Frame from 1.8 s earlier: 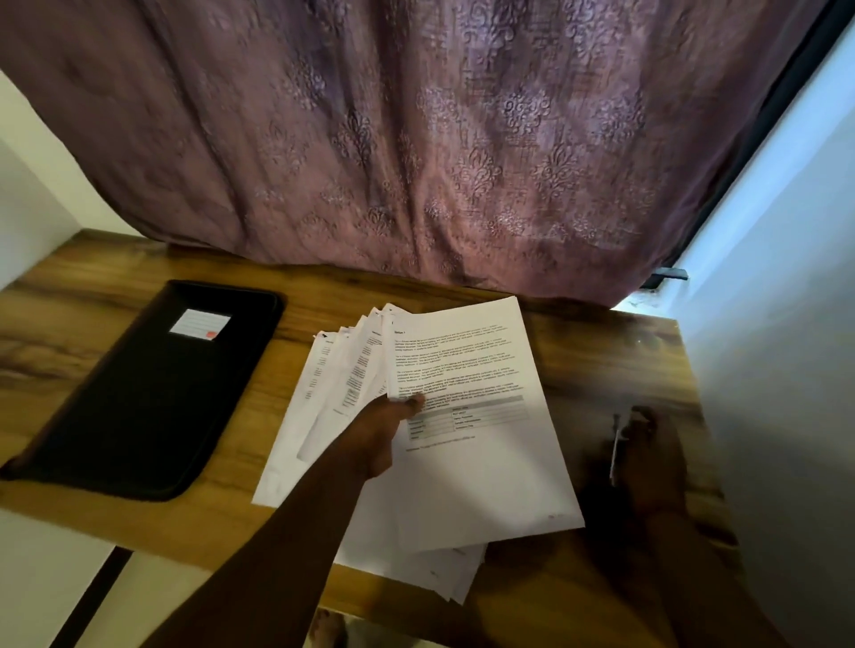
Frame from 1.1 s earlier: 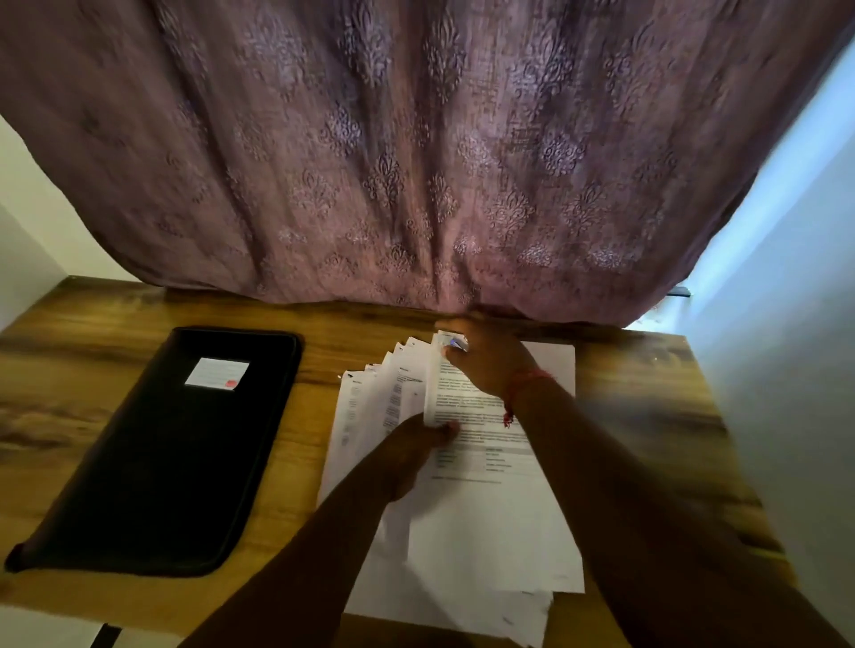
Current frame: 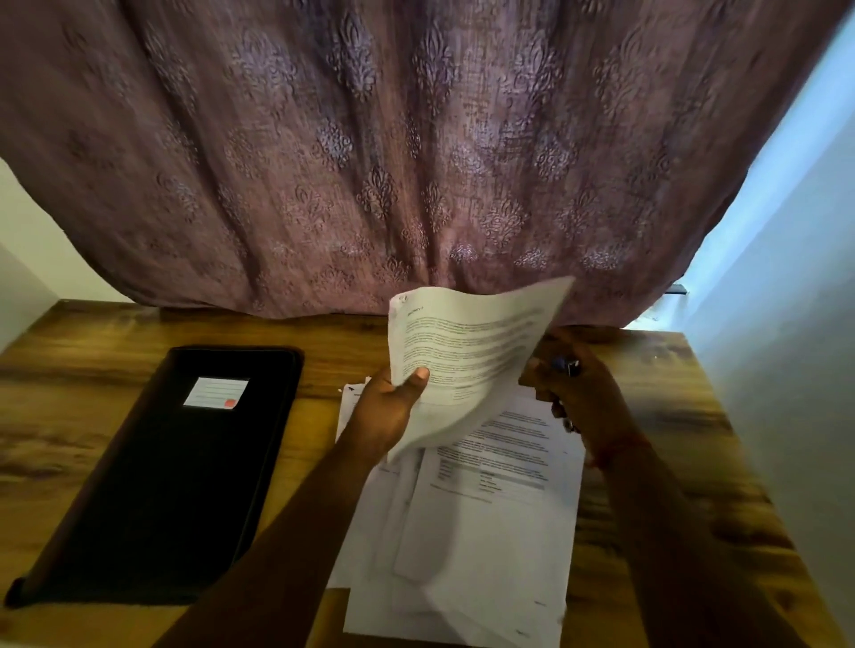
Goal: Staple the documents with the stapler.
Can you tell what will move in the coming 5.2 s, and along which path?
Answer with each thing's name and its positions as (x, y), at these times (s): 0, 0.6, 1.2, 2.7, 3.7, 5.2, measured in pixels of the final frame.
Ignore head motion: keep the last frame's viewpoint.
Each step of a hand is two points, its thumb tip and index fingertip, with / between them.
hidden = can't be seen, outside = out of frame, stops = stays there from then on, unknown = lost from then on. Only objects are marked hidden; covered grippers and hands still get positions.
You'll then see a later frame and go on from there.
small blue and silver stapler: (566, 382) (549, 390) hidden hidden (588, 429) (486, 329)
set of printed documents: (461, 361) (468, 368) (463, 370) (466, 362) (466, 436) (491, 460)
left hand: (424, 366)/(421, 354) (427, 368)/(422, 361) (420, 368)/(414, 362) (416, 357)/(421, 360) (422, 406)/(425, 402) (449, 425)/(445, 411)
right hand: (529, 359)/(536, 337) (525, 372)/(525, 373) (500, 387)/(507, 377) (503, 381)/(509, 374) (555, 418)/(569, 395) (474, 351)/(472, 332)

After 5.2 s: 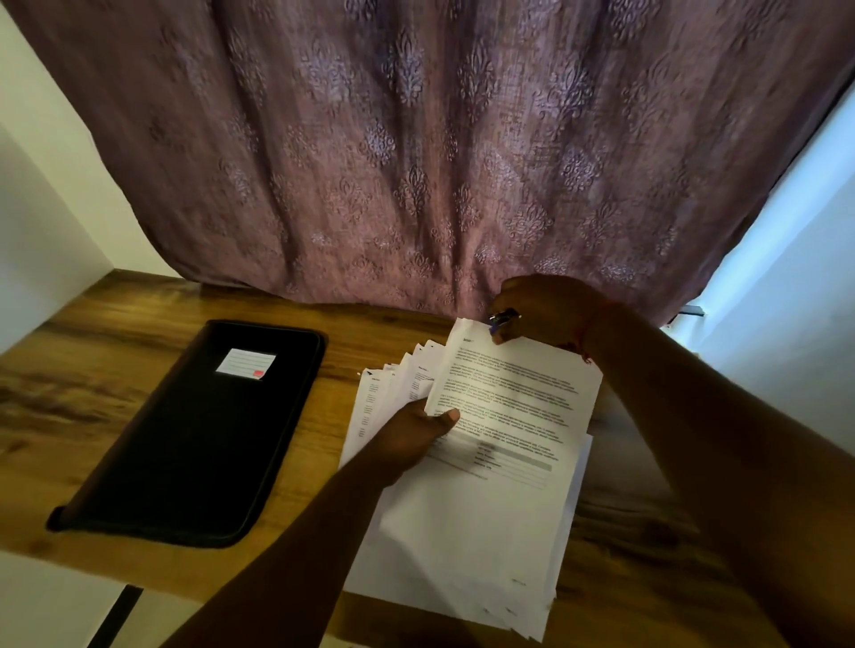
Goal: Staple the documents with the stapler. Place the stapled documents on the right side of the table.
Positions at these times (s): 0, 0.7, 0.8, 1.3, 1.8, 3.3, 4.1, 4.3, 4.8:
small blue and silver stapler: (504, 321) (474, 326) (476, 329) (483, 341) hidden (615, 461) (452, 453) stops
set of printed documents: (497, 444) (498, 445) (497, 447) (490, 451) (490, 448) (529, 426) (680, 490) (671, 489) (686, 490)
left hand: (460, 407)/(458, 394) (462, 403)/(461, 389) (461, 403)/(457, 389) (457, 404)/(453, 389) (453, 399)/(452, 385) (487, 393)/(489, 387) (625, 460)/(622, 453) (618, 455)/(614, 452) (533, 420)/(530, 418)
right hand: (490, 339)/(490, 323) (479, 346)/(469, 324) (480, 350)/(468, 329) (487, 352)/(471, 334) (469, 325)/(468, 326) (614, 404)/(587, 406) (742, 482)/(744, 466) (737, 491)/(741, 466) (613, 454)/(620, 434)

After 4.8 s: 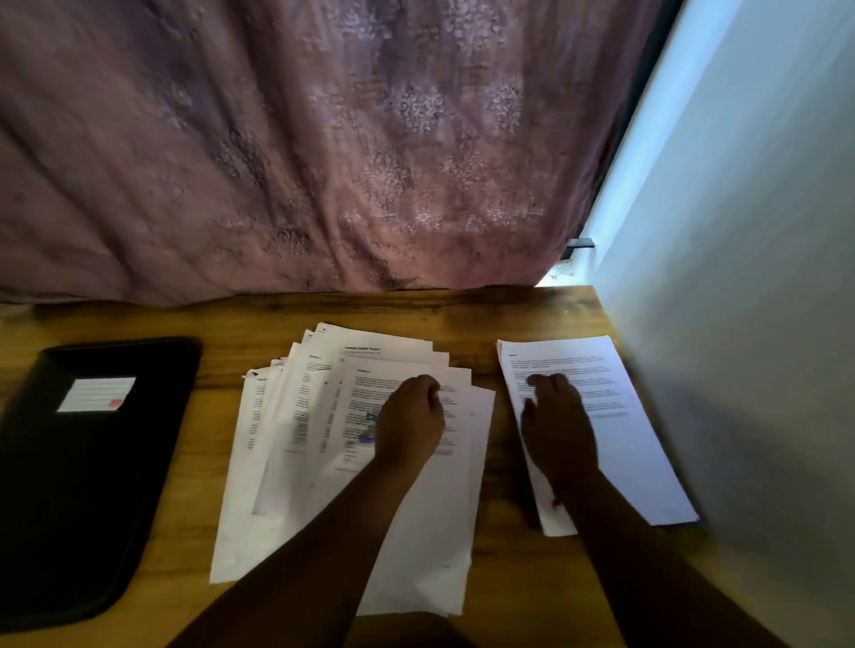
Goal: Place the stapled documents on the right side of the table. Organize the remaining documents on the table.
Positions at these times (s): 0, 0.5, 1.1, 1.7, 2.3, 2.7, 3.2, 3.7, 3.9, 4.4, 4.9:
small blue and silver stapler: (370, 430) (402, 429) (446, 448) (505, 473) stops
left hand: (433, 392)/(431, 389) (344, 460)/(343, 418) (337, 462)/(335, 425) (306, 428)/(306, 419) (336, 464)/(349, 440) (317, 456)/(326, 431) (308, 434)/(313, 419) (318, 433)/(314, 434) (320, 430)/(309, 431) (312, 431)/(306, 421) (305, 428)/(298, 423)
right hand: (515, 408)/(521, 387) (380, 438)/(390, 424) (473, 446)/(493, 428) (401, 464)/(415, 442) (328, 427)/(365, 405) (360, 421)/(374, 384) (354, 429)/(346, 412) (359, 424)/(358, 407) stops

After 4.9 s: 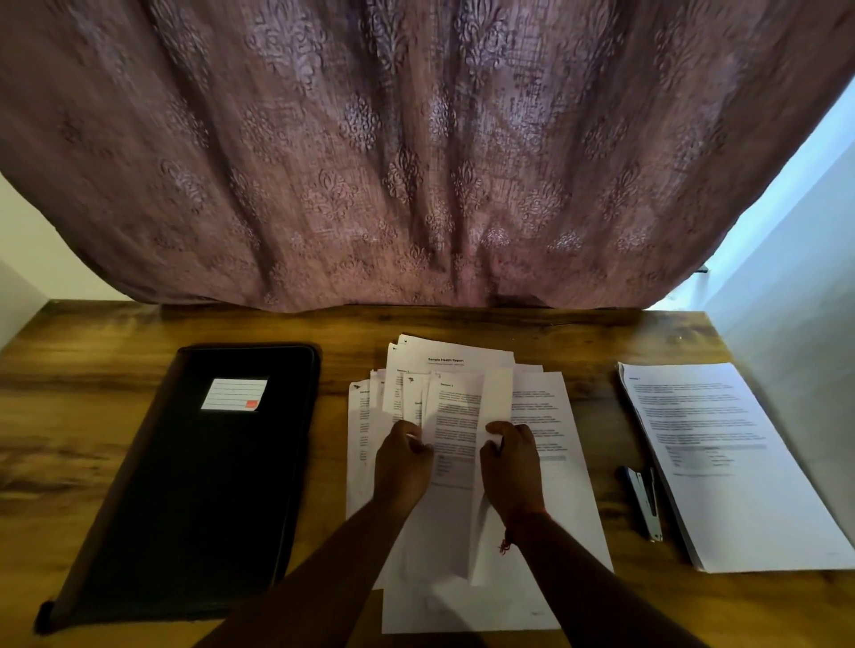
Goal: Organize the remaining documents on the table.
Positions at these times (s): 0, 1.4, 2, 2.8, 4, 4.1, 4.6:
left hand: (432, 441)/(424, 436) (434, 435)/(422, 420) (430, 420)/(425, 419) (434, 421)/(431, 418) (444, 451)/(437, 426) (440, 446)/(434, 422) (444, 437)/(441, 434)
right hand: (489, 445)/(487, 429) (495, 444)/(494, 429) (494, 441)/(493, 426) (495, 442)/(494, 428) (497, 441)/(502, 424) (500, 440)/(509, 416) (460, 449)/(461, 444)

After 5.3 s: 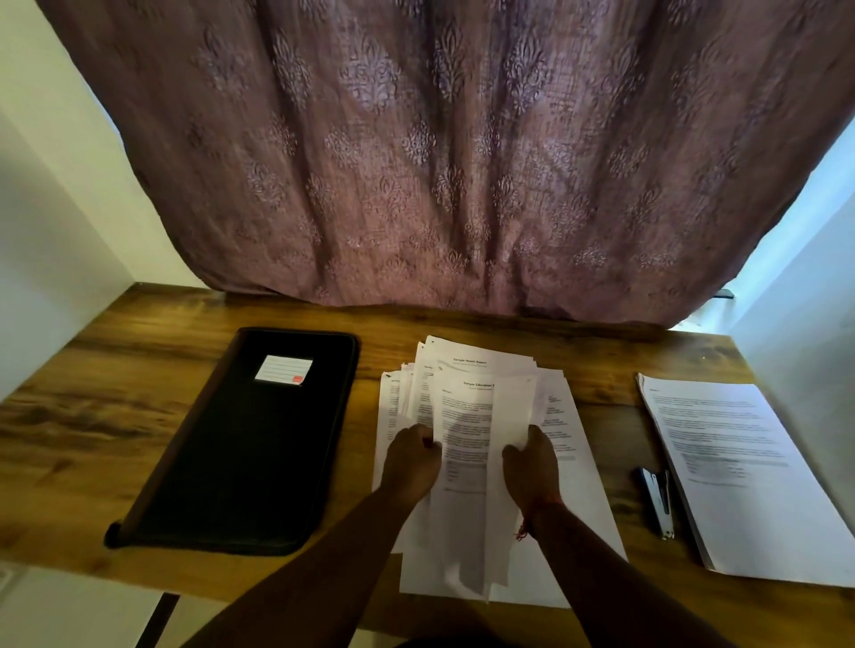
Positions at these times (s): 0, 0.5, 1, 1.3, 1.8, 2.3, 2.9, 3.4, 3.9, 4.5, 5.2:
loose pile of printed papers: (484, 474) (485, 474) (481, 472) (481, 472) (480, 470) (481, 472) (481, 472) (504, 480) (488, 476) (491, 513) (487, 468)
few printed sheets: hidden hidden hidden hidden hidden hidden (438, 416) (449, 400) (432, 322) (484, 378) (528, 422)
left hand: (438, 440)/(439, 432) (460, 450)/(456, 440) (449, 445)/(446, 429) (449, 434)/(445, 440) (453, 428)/(437, 416) (456, 431)/(447, 427) (460, 429)/(452, 422) (411, 375)/(407, 351) (379, 313)/(388, 267) (419, 366)/(433, 343) (452, 413)/(454, 391)
right hand: (507, 448)/(509, 434) (501, 445)/(507, 430) (500, 442)/(500, 425) (501, 440)/(503, 424) (502, 431)/(506, 419) (501, 436)/(505, 421) (505, 435)/(510, 421) (487, 428)/(494, 398) (446, 421)/(478, 381) (553, 398)/(565, 388) (493, 427)/(508, 372)

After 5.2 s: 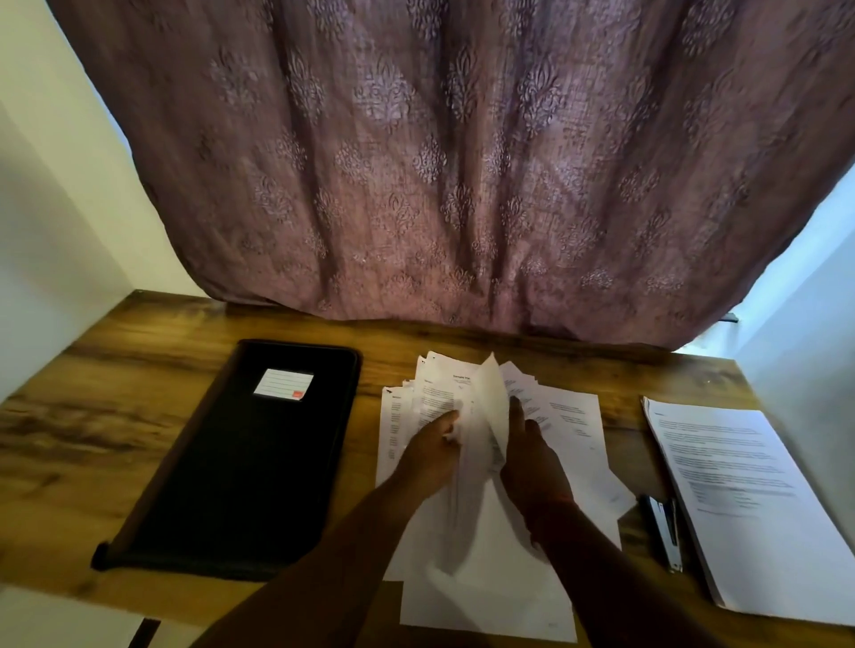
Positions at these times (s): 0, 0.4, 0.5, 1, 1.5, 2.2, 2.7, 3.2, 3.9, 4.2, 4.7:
few printed sheets: (534, 448) (540, 453) (542, 452) (542, 451) (543, 450) (536, 466) stops
left hand: (456, 436)/(458, 412) (432, 456)/(421, 435) (428, 451)/(416, 431) (419, 432)/(405, 421) (418, 421)/(411, 422) (414, 434)/(405, 438) (413, 423)/(407, 428) (459, 441)/(450, 444) (440, 429)/(429, 408) (452, 425)/(442, 424) (448, 432)/(448, 434)
right hand: (498, 451)/(514, 394) (484, 448)/(482, 436) stops

